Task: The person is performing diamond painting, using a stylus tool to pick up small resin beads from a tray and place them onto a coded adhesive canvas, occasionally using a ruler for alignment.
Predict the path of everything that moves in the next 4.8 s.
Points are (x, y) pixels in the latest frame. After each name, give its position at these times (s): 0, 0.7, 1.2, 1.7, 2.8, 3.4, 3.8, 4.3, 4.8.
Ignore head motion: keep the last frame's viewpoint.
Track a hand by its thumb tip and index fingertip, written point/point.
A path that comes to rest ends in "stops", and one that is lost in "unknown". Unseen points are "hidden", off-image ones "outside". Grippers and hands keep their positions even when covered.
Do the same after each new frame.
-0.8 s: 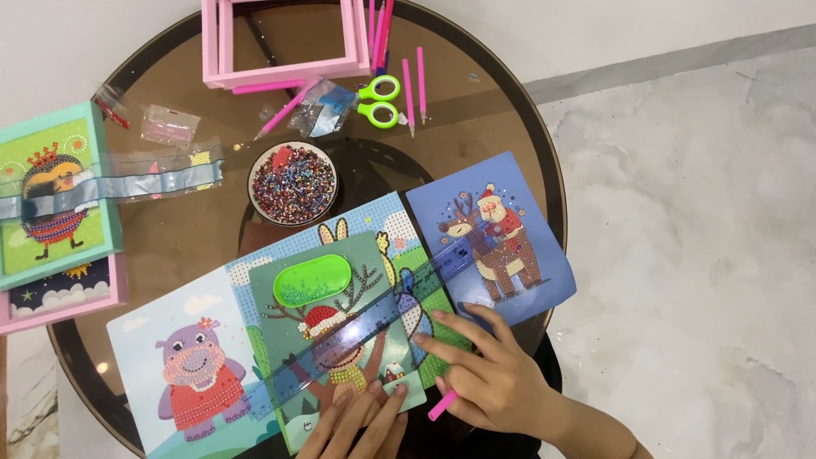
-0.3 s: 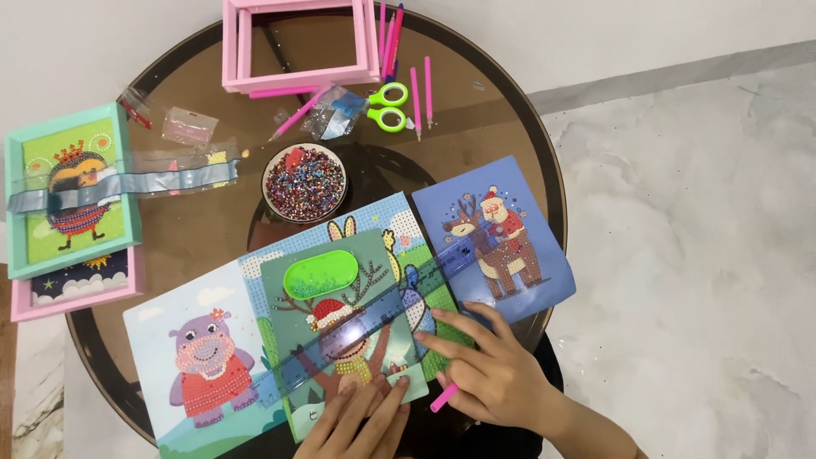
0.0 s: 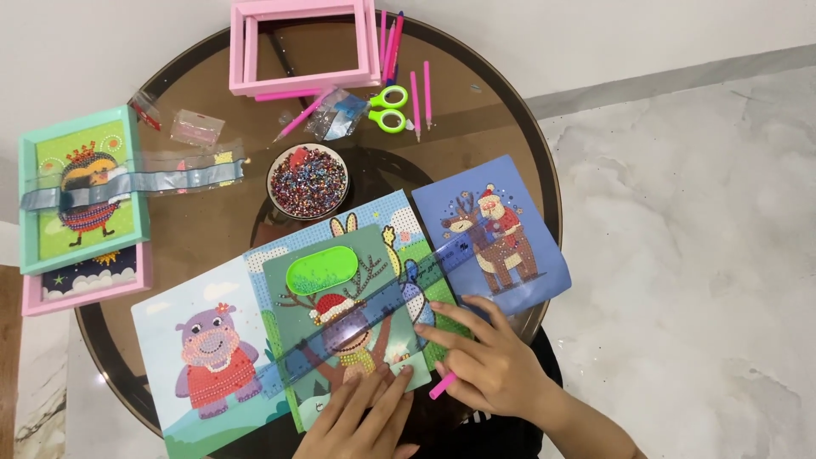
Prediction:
blue Santa and reindeer diamond painting card: (491, 238) (491, 238) (491, 238) (491, 244) (576, 205) (542, 232) (322, 316) (300, 321) (181, 304)
pink stylus pen: (442, 385) (619, 288) (599, 279) (601, 284) (668, 299) (649, 355) (495, 371) (464, 370) (370, 122)
left hand: (426, 449)/(411, 393) (420, 447)/(412, 391) (420, 443)/(411, 393) (415, 443)/(411, 393) (353, 455)/(361, 439) (266, 455)/(262, 417) (264, 427)/(251, 370) (260, 409)/(256, 362) (170, 396)/(124, 357)
right hand: (435, 369)/(459, 373) (591, 276)/(584, 275) (566, 278)/(568, 286) (562, 280)/(559, 283) (622, 271)/(628, 275) (593, 319)/(596, 314) (431, 368)/(428, 362) (410, 372)/(410, 355) (355, 108)/(341, 146)

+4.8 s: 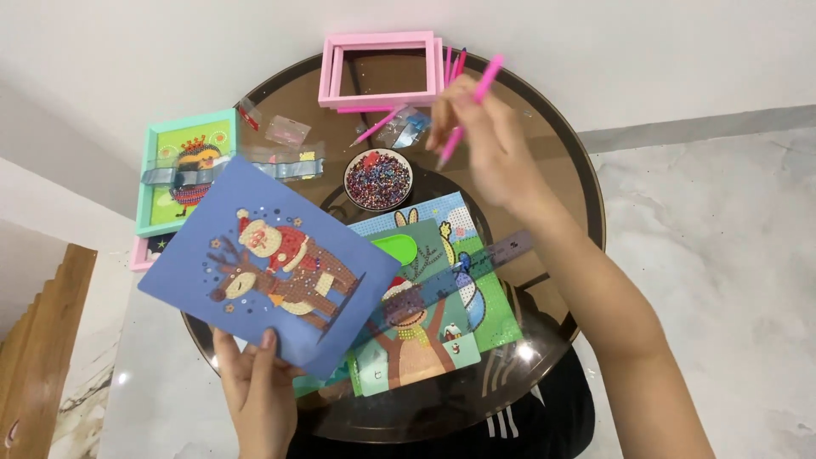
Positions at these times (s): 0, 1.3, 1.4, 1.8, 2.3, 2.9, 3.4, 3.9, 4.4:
blue Santa and reindeer diamond painting card: (270, 268) (235, 263) (236, 261) (232, 263) stops
pink stylus pen: (469, 112) (390, 173) stops
left hand: (268, 332)/(230, 300) (253, 329)/(198, 314) (253, 330)/(203, 308) (251, 331)/(200, 314) (250, 328)/(198, 307) stops
right hand: (462, 99)/(440, 132) (377, 180)/(372, 181) stops

